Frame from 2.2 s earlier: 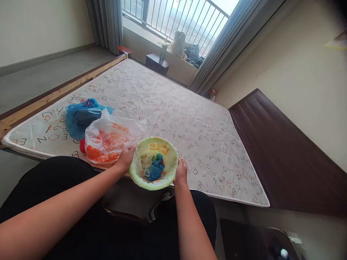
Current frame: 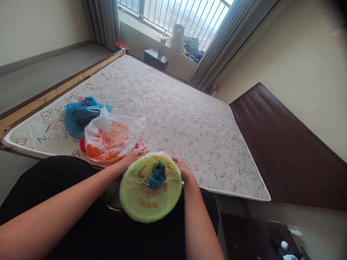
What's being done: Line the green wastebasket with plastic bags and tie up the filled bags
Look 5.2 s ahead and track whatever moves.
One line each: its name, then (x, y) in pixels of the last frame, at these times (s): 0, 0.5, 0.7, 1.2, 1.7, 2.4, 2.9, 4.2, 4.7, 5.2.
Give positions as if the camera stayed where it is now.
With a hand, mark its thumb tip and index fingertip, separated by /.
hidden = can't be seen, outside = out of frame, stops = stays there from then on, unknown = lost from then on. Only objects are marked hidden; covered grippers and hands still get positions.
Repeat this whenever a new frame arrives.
green plastic wastebasket: (151, 188) (153, 186) (154, 189) (154, 191) (141, 191) (159, 156) (160, 156) (165, 154) (162, 153) (162, 153)
white plastic bag filled with trash: (152, 181) (154, 181) (155, 182) (154, 183) (142, 184) (159, 153) (160, 153) (164, 148) (163, 145) (165, 149)
right hand: (167, 163)/(168, 162) (177, 153)/(177, 154) (178, 152)/(177, 154) (174, 155)/(174, 156) (166, 170)/(165, 169) (181, 150)/(181, 154) (183, 151)/(181, 152) unknown

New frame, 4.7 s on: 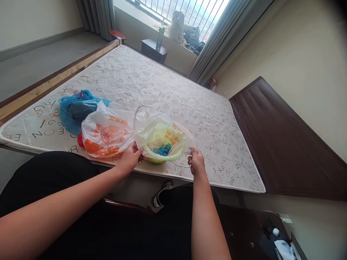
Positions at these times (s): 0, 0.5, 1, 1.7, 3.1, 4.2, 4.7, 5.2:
white plastic bag filled with trash: (163, 140) (166, 144) (167, 141) (165, 143) (172, 143) stops
left hand: (146, 147)/(143, 146) (159, 167)/(156, 165) (156, 156)/(151, 156) (160, 164)/(159, 167) (161, 165)/(164, 170) (152, 132)/(148, 131) (125, 110)/(129, 122) (128, 110)/(126, 124)
right hand: (191, 147)/(191, 149) (180, 155)/(181, 154) (186, 152)/(186, 152) unknown

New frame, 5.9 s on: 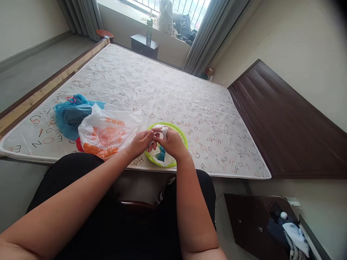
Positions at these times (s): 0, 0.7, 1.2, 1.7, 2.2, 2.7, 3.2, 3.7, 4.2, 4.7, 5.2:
white plastic bag filled with trash: (162, 150) (167, 149) (168, 147) (165, 141) (162, 147) (160, 152) (156, 156) (159, 156) (155, 154) (153, 153) (158, 155)
left hand: (155, 131)/(160, 137) (163, 144)/(161, 129) (153, 134)/(156, 131) (136, 123)/(137, 121) (137, 122)/(138, 122) (159, 137)/(161, 137) (161, 146)/(154, 150) (162, 146)/(161, 149) (155, 135)/(154, 141) (156, 136)/(152, 139) (160, 146)/(158, 143)
right hand: (155, 135)/(152, 132) (172, 127)/(171, 129) (202, 123)/(196, 129) (203, 127)/(207, 122) (184, 129)/(179, 129) (165, 136)/(160, 134) (153, 141)/(144, 137) (165, 134)/(167, 127) (158, 143)/(158, 144) (152, 145)/(152, 147) (161, 141)/(157, 137)

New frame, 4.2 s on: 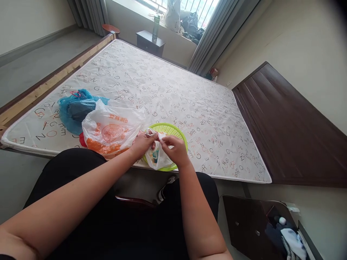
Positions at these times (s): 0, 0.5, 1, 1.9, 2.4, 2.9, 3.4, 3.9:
white plastic bag filled with trash: (158, 153) (157, 151) (161, 154) (161, 152) (165, 148) (166, 146) (164, 147) (160, 144)
left hand: (159, 134)/(157, 140) (160, 135)/(155, 138) (163, 145)/(162, 142) (159, 139)/(161, 139) (154, 137)/(155, 138) (139, 136)/(138, 139) (146, 137)/(146, 134) (148, 140)/(149, 133)
right hand: (162, 142)/(161, 143) (155, 144)/(156, 146) (164, 140)/(161, 136) (166, 136)/(165, 134) (188, 129)/(189, 130) (208, 140)/(210, 140) (203, 135)/(205, 133) (164, 154)/(165, 138)

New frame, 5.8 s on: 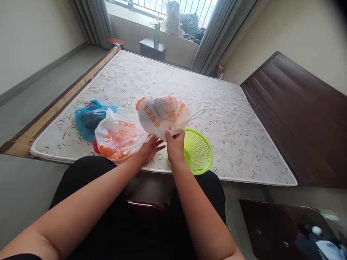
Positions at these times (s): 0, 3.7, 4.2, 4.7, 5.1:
white plastic bag filled with trash: (164, 117) (71, 133) stops
empty white plastic bag with orange print: (120, 136) (164, 115) (177, 131) (173, 134) (174, 132)
left hand: (156, 133)/(162, 130) (158, 145)/(160, 136) (153, 147)/(158, 144) (154, 151)/(157, 137) (154, 144)/(154, 140)
right hand: (167, 130)/(174, 129) (181, 136)/(193, 121) (194, 129)/(194, 121) (188, 135)/(189, 133) (204, 131)/(203, 126)

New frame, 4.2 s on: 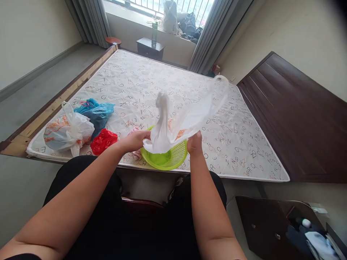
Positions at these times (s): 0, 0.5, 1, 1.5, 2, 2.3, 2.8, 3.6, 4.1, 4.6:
empty white plastic bag with orange print: (173, 130) (169, 133) (170, 131) (172, 135) (170, 138) (169, 140) (169, 142) (166, 143) (168, 148) (166, 153)
left hand: (150, 146)/(155, 142) (151, 149)/(154, 135) (151, 142)/(151, 139) (153, 144)/(155, 139) (153, 141)/(153, 130) (149, 130)/(147, 116) (138, 121)/(135, 112) (156, 143)/(164, 130) (149, 150)/(160, 149) (157, 169)/(161, 170)
right hand: (190, 128)/(190, 120) (184, 133)/(186, 132) (199, 129)/(199, 125) (207, 130)/(201, 127) (199, 130)/(203, 125) (194, 131)/(207, 120) (206, 127)/(209, 123) (176, 139)/(174, 129) (172, 150)/(170, 153) (165, 170)/(162, 157)

